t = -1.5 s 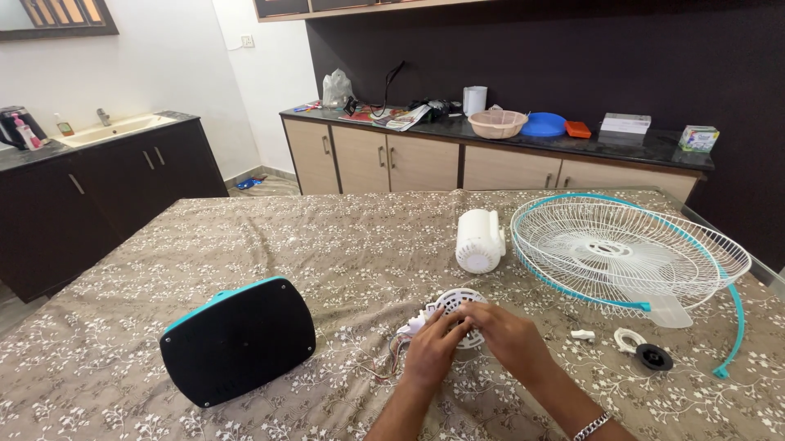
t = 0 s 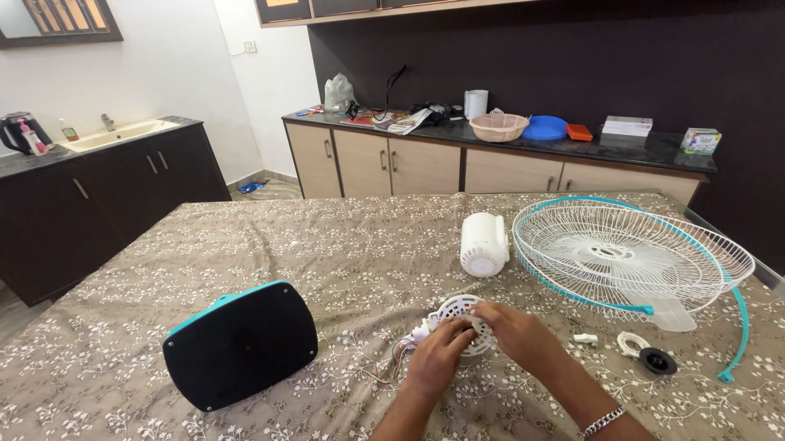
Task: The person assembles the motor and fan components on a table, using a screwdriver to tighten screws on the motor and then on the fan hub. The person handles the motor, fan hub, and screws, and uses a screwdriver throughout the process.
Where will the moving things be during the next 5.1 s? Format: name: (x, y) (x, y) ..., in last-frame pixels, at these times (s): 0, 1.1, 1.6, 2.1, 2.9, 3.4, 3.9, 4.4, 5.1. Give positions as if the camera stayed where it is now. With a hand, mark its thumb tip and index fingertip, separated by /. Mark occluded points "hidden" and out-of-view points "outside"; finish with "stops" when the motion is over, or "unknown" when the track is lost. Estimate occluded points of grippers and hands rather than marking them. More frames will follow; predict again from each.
fan motor with round white vented cover: (465, 323) (460, 323) (468, 324) (466, 323) (467, 322) (474, 317) (450, 307) stops
green-handled screwdriver: hidden (479, 319) (562, 323) (559, 340) (518, 345) (517, 343) (560, 332) hidden hidden
left hand: (462, 342)/(473, 330) (465, 335)/(472, 326) (470, 340)/(470, 331) (471, 347)/(471, 334) (451, 353)/(448, 303) (457, 346)/(450, 297) (442, 339)/(430, 298) (445, 338)/(433, 301) (445, 342)/(439, 306)
right hand: (486, 321)/(478, 310) (471, 326)/(481, 313) (552, 319)/(550, 314) (553, 349)/(554, 346) (507, 346)/(507, 343) (502, 347)/(507, 339) (554, 330)/(548, 321) (544, 343)/(541, 342) (552, 350)/(549, 341)

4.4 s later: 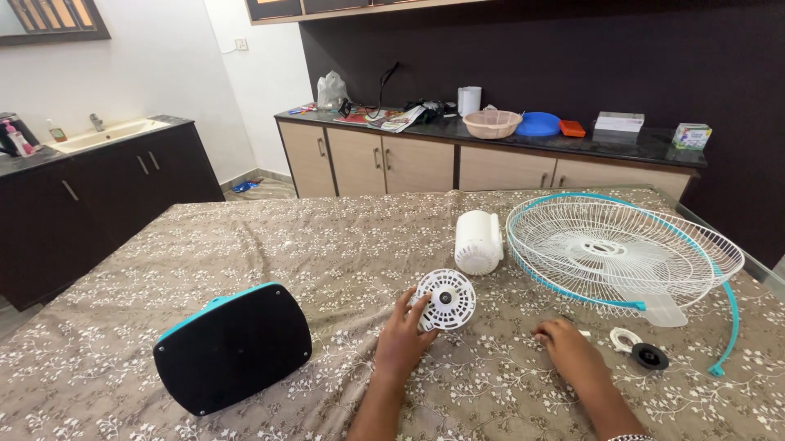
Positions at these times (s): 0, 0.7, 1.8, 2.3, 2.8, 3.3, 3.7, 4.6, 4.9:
green-handled screwdriver: hidden hidden hidden (518, 330) (500, 341) (481, 330) (480, 331) (511, 322) (499, 331)
left hand: (438, 334)/(426, 297) (438, 339)/(432, 303) (435, 336)/(431, 305) (437, 336)/(420, 299) (439, 341)/(418, 316) (446, 348)/(416, 293) (449, 348)/(417, 293) (446, 342)/(412, 290) (447, 343)/(410, 291)
right hand: (537, 338)/(534, 336) (545, 344)/(542, 336) (518, 345)/(520, 340) (517, 333)/(515, 331) (482, 344)/(482, 341) (468, 333)/(469, 322) (470, 335)/(472, 325) (490, 321)/(490, 317) (483, 330)/(476, 325)

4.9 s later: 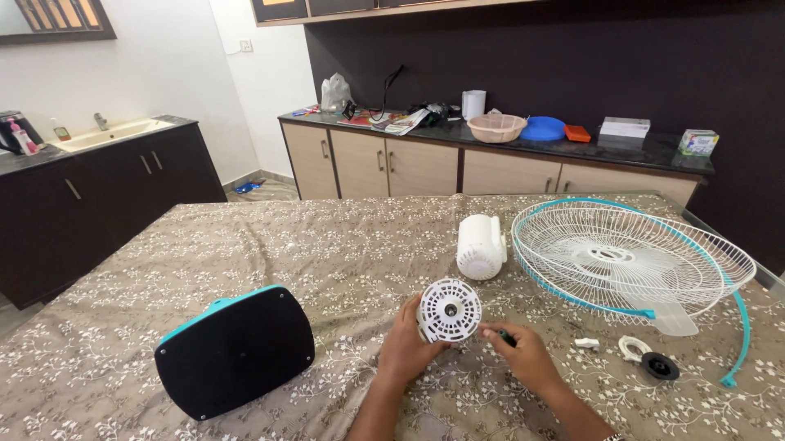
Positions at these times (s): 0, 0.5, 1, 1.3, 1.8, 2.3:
green-handled screwdriver: (505, 337) (488, 328) (484, 325) stops
right hand: (489, 336)/(482, 331) (467, 329)/(467, 333) (468, 327)/(468, 326) (465, 327)/(468, 322) stops

